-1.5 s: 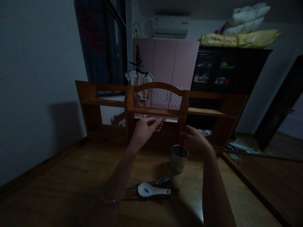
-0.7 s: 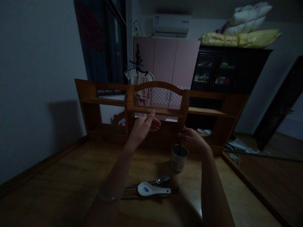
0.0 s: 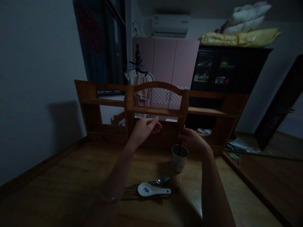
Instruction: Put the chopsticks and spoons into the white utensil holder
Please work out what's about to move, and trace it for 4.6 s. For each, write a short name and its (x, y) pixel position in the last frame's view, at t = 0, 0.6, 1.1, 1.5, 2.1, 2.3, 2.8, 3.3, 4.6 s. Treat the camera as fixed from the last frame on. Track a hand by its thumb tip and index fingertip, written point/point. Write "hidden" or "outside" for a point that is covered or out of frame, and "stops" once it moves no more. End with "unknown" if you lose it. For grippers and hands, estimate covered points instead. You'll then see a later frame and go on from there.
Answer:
light wooden chopstick pair: (151, 192) (151, 192) (151, 192) (151, 192) (151, 192) (151, 192) (151, 192) (157, 190) (163, 143)
white ceramic spoon: (151, 190) (151, 190) (151, 190) (151, 190) (151, 190) (151, 190) (151, 190) (162, 183) (160, 184)
left hand: (159, 118)/(161, 127) (160, 118)/(161, 127) (160, 119)/(161, 128) (160, 120)/(161, 129) (162, 144)/(161, 146) (166, 174)/(167, 171) (175, 194)/(177, 187) (182, 191)/(184, 186) (164, 126)/(167, 122)
right hand: (180, 137)/(180, 136) (181, 137)/(180, 135) (180, 137)/(180, 136) (179, 136)/(180, 136) (185, 128)/(185, 130) (192, 123)/(191, 125) (200, 120)/(197, 124) (198, 121)/(196, 125) (162, 139)/(162, 140)

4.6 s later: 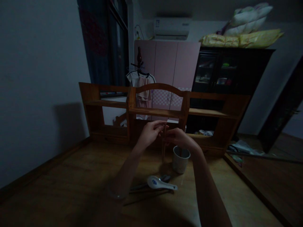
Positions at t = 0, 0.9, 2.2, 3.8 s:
light wooden chopstick pair: (164, 144) (164, 151) (161, 153) (185, 144)
single wooden chopstick: (148, 198) (148, 198) (148, 198) (160, 198)
left hand: (165, 126)/(168, 123) (166, 134)/(169, 130) (167, 136)/(167, 133) (155, 202)/(159, 195)
right hand: (163, 139)/(162, 141) (165, 146)/(162, 145) (162, 145)/(163, 147) (184, 133)/(181, 133)

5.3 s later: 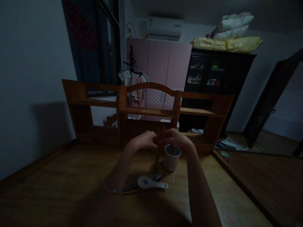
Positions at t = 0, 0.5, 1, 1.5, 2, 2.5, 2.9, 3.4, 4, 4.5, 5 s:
light wooden chopstick pair: (159, 149) (158, 149) (157, 150) (157, 150) (157, 150) (154, 145) (123, 108) (143, 123) (152, 143) (152, 148) (155, 148)
single wooden chopstick: (158, 151) (157, 153) (157, 153) (156, 153) (157, 152) (157, 150) (137, 159) (130, 180) (135, 177) stops
left hand: (158, 148)/(159, 148) (159, 151)/(158, 150) (159, 153)/(156, 152) (160, 153)/(157, 152) (160, 151)/(157, 151) (157, 147)/(153, 148) (133, 116)/(130, 119) (149, 129)/(144, 133) (155, 143)/(150, 144) (153, 150)/(153, 148) (158, 152)/(158, 149)
right hand: (161, 142)/(160, 141) (160, 145)/(159, 143) (159, 147)/(160, 145) (159, 146)/(161, 144) (158, 144)/(162, 143) (158, 142)/(161, 141) (153, 150)/(149, 150) (148, 171)/(145, 169) (152, 138)/(153, 125) (149, 139)/(151, 137) (153, 137)/(155, 139)

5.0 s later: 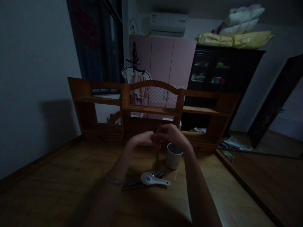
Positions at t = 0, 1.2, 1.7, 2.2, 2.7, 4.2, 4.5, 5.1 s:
right hand: (156, 135)/(158, 136) (162, 136)/(162, 139) stops

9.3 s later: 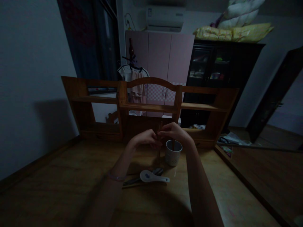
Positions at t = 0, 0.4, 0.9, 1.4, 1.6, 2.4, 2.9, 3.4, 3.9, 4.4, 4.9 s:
light wooden chopstick pair: (159, 144) (159, 143) (161, 144) (171, 129) (188, 122) (179, 136) stops
single wooden chopstick: (138, 185) (138, 185) (138, 185) (138, 185) (138, 185) (138, 185) (138, 185) (138, 185) (138, 185) (138, 185) (146, 184)
left hand: (163, 145)/(160, 146) (163, 145)/(160, 146) (164, 146)/(161, 147) (160, 132)/(155, 137) (161, 131)/(155, 138) (161, 136)/(156, 140) (160, 138)/(157, 141) (161, 164)/(163, 159) (157, 177)/(162, 171) (168, 187)/(167, 177) unknown
right hand: (160, 133)/(161, 136) (159, 133)/(161, 137) (161, 134)/(162, 137) (179, 119)/(177, 121) (195, 115)/(193, 116) (180, 130)/(183, 135) (180, 132)/(181, 137) (181, 130)/(182, 136) (191, 121)/(192, 128) stops

